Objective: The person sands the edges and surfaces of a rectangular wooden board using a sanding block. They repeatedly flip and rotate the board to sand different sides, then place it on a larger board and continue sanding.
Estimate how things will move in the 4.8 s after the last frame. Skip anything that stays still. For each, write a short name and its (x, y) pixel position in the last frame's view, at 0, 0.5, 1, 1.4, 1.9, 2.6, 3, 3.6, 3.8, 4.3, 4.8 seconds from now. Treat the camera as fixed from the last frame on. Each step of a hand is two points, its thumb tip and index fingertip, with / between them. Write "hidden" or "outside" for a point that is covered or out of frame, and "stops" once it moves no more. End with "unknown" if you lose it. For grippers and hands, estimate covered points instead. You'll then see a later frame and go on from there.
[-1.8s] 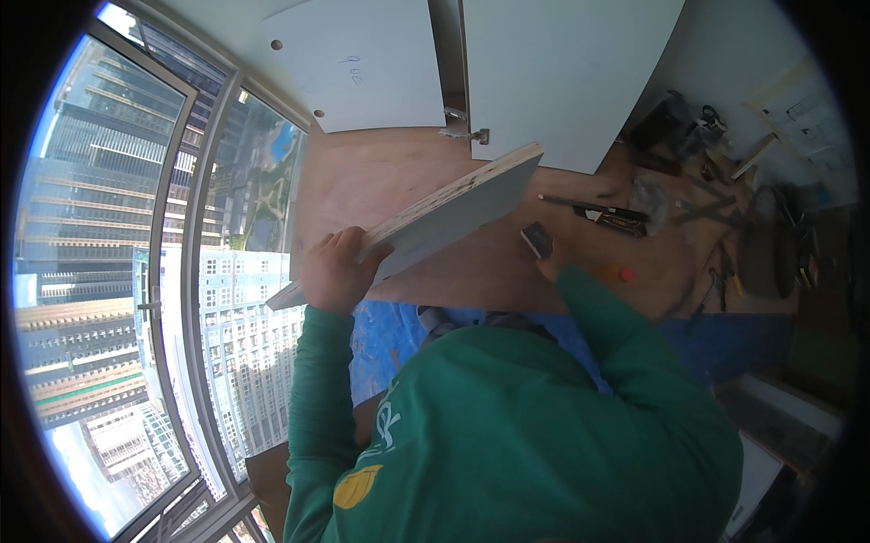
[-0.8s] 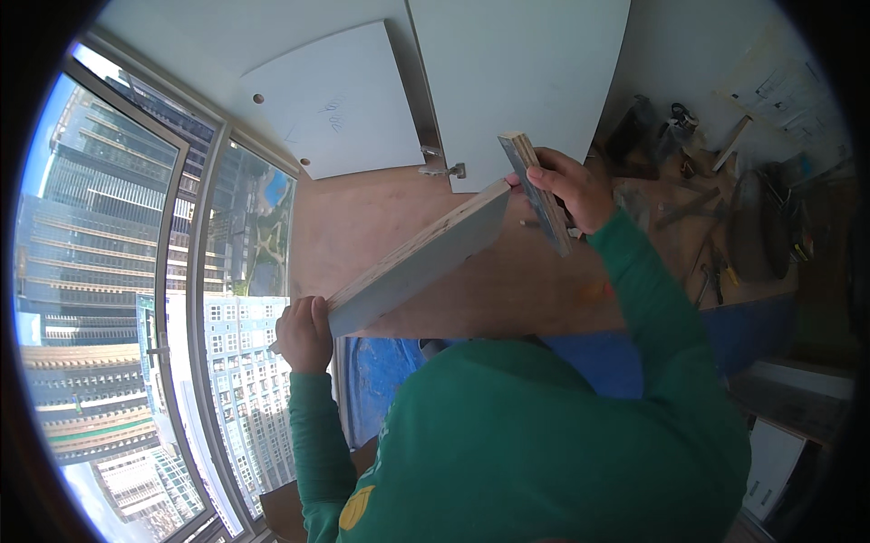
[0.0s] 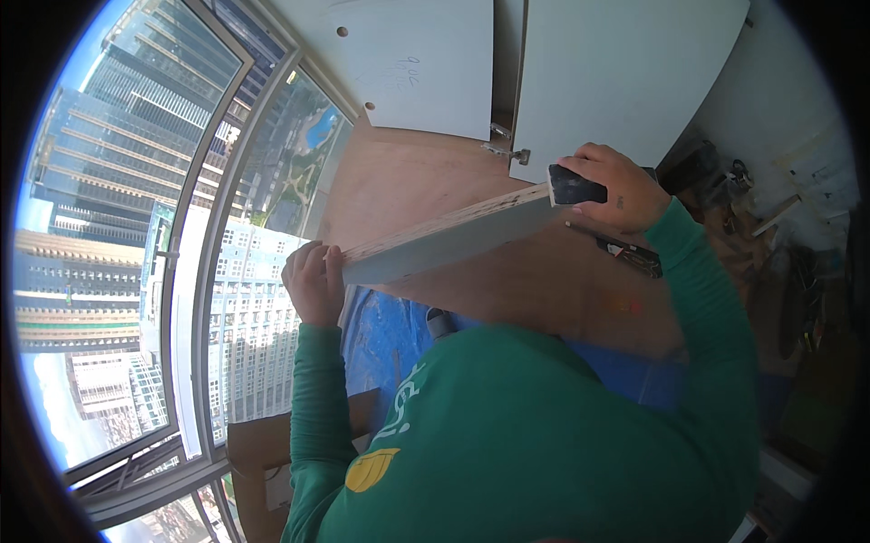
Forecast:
white laminated plywood board: (449, 240) (421, 245) (417, 251) (413, 269) (399, 263) (404, 269) (395, 260) (412, 250) (420, 246) (447, 240) (404, 262)
wooden sanding block with black sandpaper: (598, 186) (480, 201) (511, 205) (316, 260) (350, 250) (318, 261) (368, 254) (470, 207) (413, 222) (552, 182) (434, 225)
left hand: (334, 250)/(325, 251) (313, 260)/(322, 259) (306, 269)/(342, 262) (318, 259)/(345, 256) (324, 255)/(346, 256) (323, 256)/(341, 250) (330, 255)/(349, 258) (326, 256)/(347, 258) (326, 255)/(346, 259) (326, 260)/(340, 262) (321, 259)/(334, 257)
right hand: (582, 209)/(563, 159) (472, 231)/(444, 182) (512, 233)/(476, 178) (328, 282)/(295, 249) (362, 275)/(325, 239) (332, 278)/(300, 248) (377, 275)/(337, 237) (471, 231)/(435, 184) (414, 252)/(383, 210) (534, 204)/(521, 160) (421, 252)/(396, 213)

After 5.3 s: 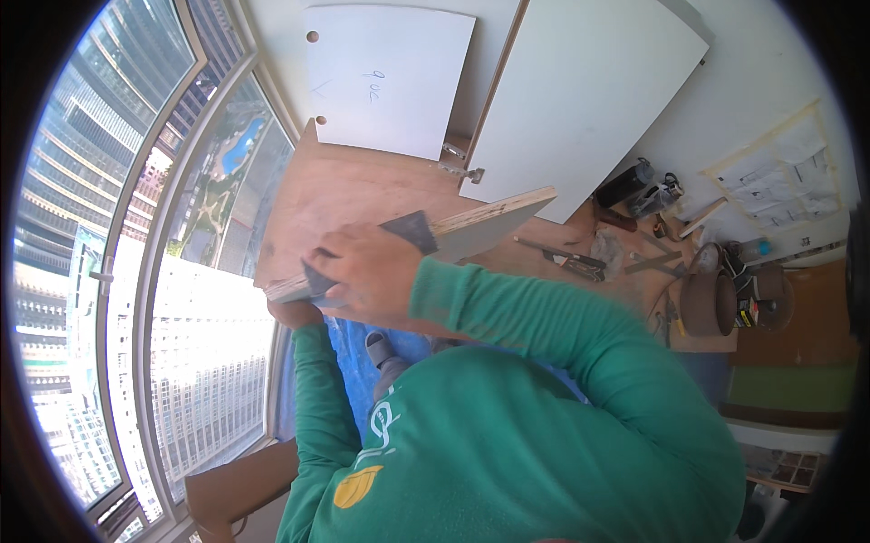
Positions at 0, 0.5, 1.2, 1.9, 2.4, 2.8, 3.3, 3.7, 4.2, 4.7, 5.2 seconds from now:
white laminated plywood board: (449, 242) (418, 255) (433, 238) (417, 253) (401, 266) (385, 276) (364, 287) (414, 268) (419, 257) (398, 262) (410, 257)
wooden sanding block with black sandpaper: (370, 254) (607, 187) (318, 267) (606, 175) (486, 215) (283, 300) (370, 268) (456, 227) (607, 190) (549, 200) (302, 290)
left hand: (275, 283)/(287, 279) (276, 283)/(291, 280) (281, 282)/(299, 275) (288, 279)/(297, 281) (291, 289)/(304, 290) (280, 298)/(300, 287) (282, 296)/(305, 286) (289, 287)/(299, 292) (268, 284)/(277, 273) (315, 295)/(304, 268) (315, 278)/(314, 263)
right hand: (344, 294)/(319, 256) (589, 197)/(587, 163) (301, 309)/(270, 275) (594, 188)/(588, 156) (482, 234)/(454, 206) (284, 318)/(264, 295) (366, 291)/(339, 264) (448, 252)/(426, 221) (595, 201)/(598, 166) (537, 227)/(523, 179) (292, 323)/(254, 289)

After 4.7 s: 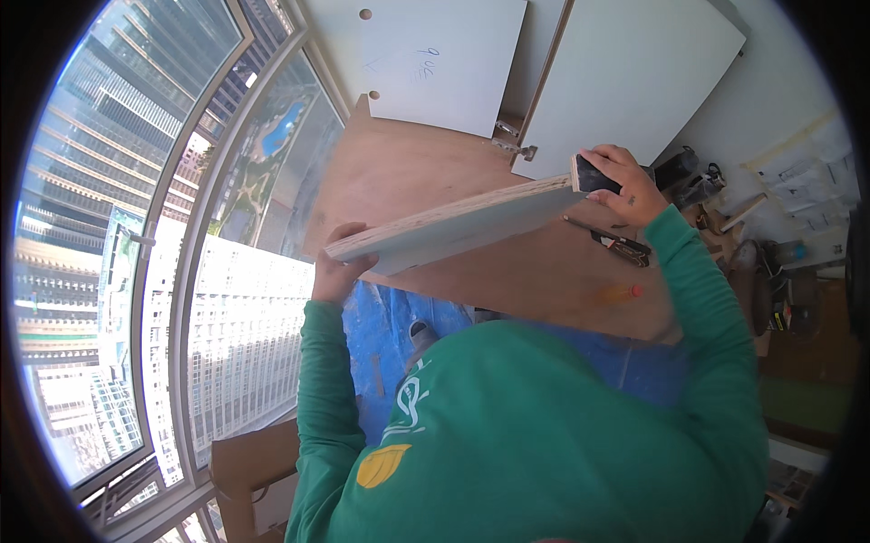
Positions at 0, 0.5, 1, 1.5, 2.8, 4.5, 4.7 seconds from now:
white laminated plywood board: (455, 228) (467, 224) (517, 208) (452, 232) (422, 246) (453, 279) (484, 250)
wooden sanding block with black sandpaper: (604, 174) (361, 246) (408, 237) (572, 185) (473, 216) (519, 258) (366, 289)
left hand: (370, 257)/(360, 230) (370, 242)/(369, 227) (380, 257)/(380, 232) (378, 259)/(385, 241) (376, 265)/(380, 243) (397, 311)/(397, 288) (395, 300)/(394, 277)
right hand: (592, 199)/(579, 152) (347, 280)/(312, 245) (390, 270)/(359, 226) (544, 204)/(542, 153) (438, 240)/(424, 198) (529, 284)/(496, 248) (366, 316)/(333, 288)

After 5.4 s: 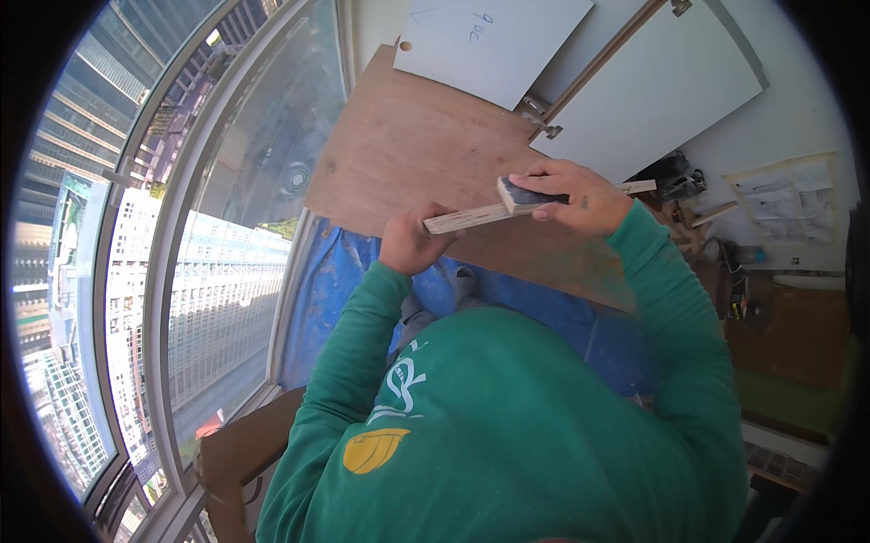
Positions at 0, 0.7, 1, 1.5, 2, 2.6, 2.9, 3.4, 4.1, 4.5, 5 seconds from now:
white laminated plywood board: (492, 214) (528, 205) (551, 194) (581, 187) (532, 192) (560, 179) (561, 176) (561, 152) (532, 168) (548, 163) (583, 180)
wooden sanding block with black sandpaper: (541, 194) (624, 184) (486, 208) (542, 202) (670, 185) (572, 234) (578, 237) (590, 243) (590, 243) (590, 243) (583, 236)
left hand: (460, 234)/(454, 217) (457, 232)/(451, 216) (457, 222)/(448, 206) (447, 224)/(439, 212) (432, 209)/(420, 190) (514, 171)/(501, 155) (547, 174)/(529, 161) (505, 144)/(471, 142) (415, 163)/(409, 162) (468, 137)/(432, 81) (528, 155)/(533, 124)
right hand: (539, 217)/(512, 182) (614, 201)/(594, 166) (463, 241)/(438, 204) (503, 228)/(479, 194) (658, 186)/(659, 174) (557, 245)/(569, 231) (546, 208)/(565, 182) (647, 166)/(625, 155) (646, 177)/(648, 173) (649, 177)/(651, 169) (568, 242)/(569, 240)

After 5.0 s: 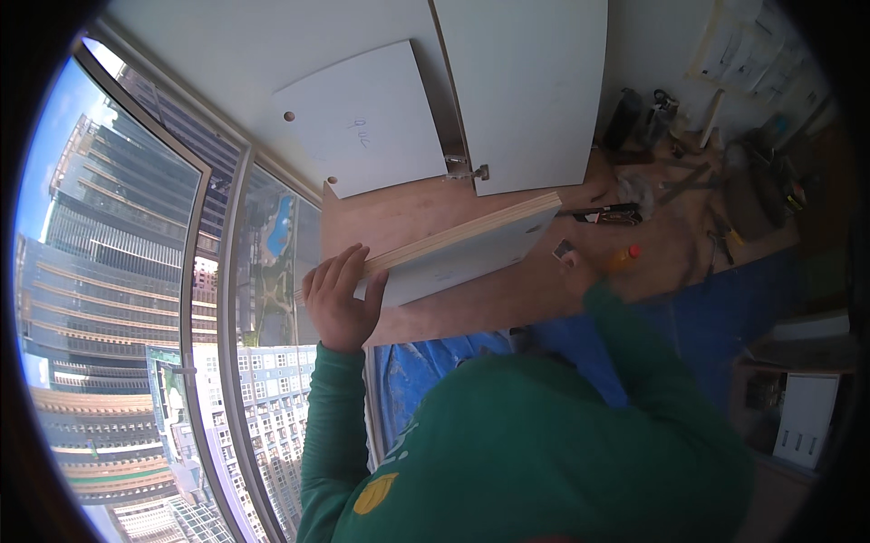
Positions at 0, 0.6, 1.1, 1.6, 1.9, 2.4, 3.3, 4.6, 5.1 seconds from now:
white laminated plywood board: (451, 252) (446, 248) (404, 270) (405, 266) (441, 242) (454, 255) (440, 267) stops
wooden sanding block with black sandpaper: (567, 254) (568, 258) (566, 251) (577, 208) (568, 211) (585, 229) (581, 193) (532, 211) (564, 213)
left hand: (382, 272)/(365, 250) (380, 258)/(353, 230) (488, 238)/(484, 195) (502, 225)/(487, 182) (404, 234)/(374, 222) (404, 244)/(375, 230) (269, 267)/(296, 259) (270, 287)/(303, 265) (274, 288)/(304, 268)
right hand: (556, 268)/(559, 264) (567, 274)/(580, 247) (564, 245)/(562, 243) (587, 174)/(563, 186) (573, 175)/(543, 184) (594, 195)/(560, 202) (574, 156)/(537, 143) (543, 231)/(505, 189) (553, 233)/(515, 186)

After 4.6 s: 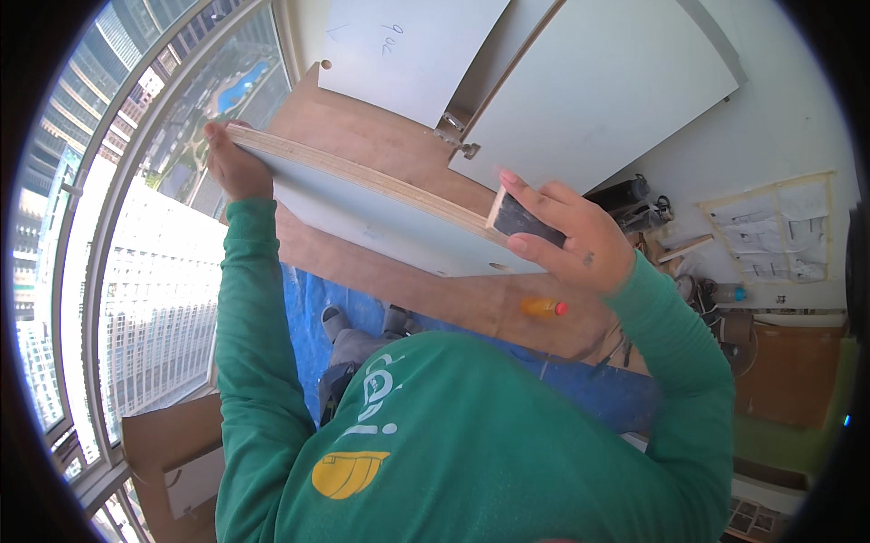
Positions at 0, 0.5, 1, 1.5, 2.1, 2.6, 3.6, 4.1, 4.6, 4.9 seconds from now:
white laminated plywood board: (387, 214) (391, 216) (391, 217) (390, 222) (390, 226) (377, 220) (377, 215) (399, 189) (388, 186) (380, 180)
wooden sanding block with black sandpaper: (537, 225) (575, 252) (584, 246) (579, 269) (594, 289) (508, 241) (230, 120) (593, 205) (452, 184) (476, 192)
left hand: (199, 130)/(247, 126) (201, 134)/(246, 130) (198, 139)/(239, 134) (189, 147)/(242, 142) (187, 155)/(242, 144) (220, 166)/(264, 142) (240, 152)/(286, 144) (247, 127)/(288, 111) (247, 123)/(285, 111) (257, 119)/(295, 112)
right hand: (532, 250)/(519, 184) (547, 261)/(539, 191) (571, 266)/(559, 206) (568, 290)/(547, 231) (579, 311)/(570, 249) (495, 270)/(482, 206) (219, 143)/(220, 97) (567, 235)/(591, 157) (435, 220)/(421, 138) (454, 229)/(448, 144)

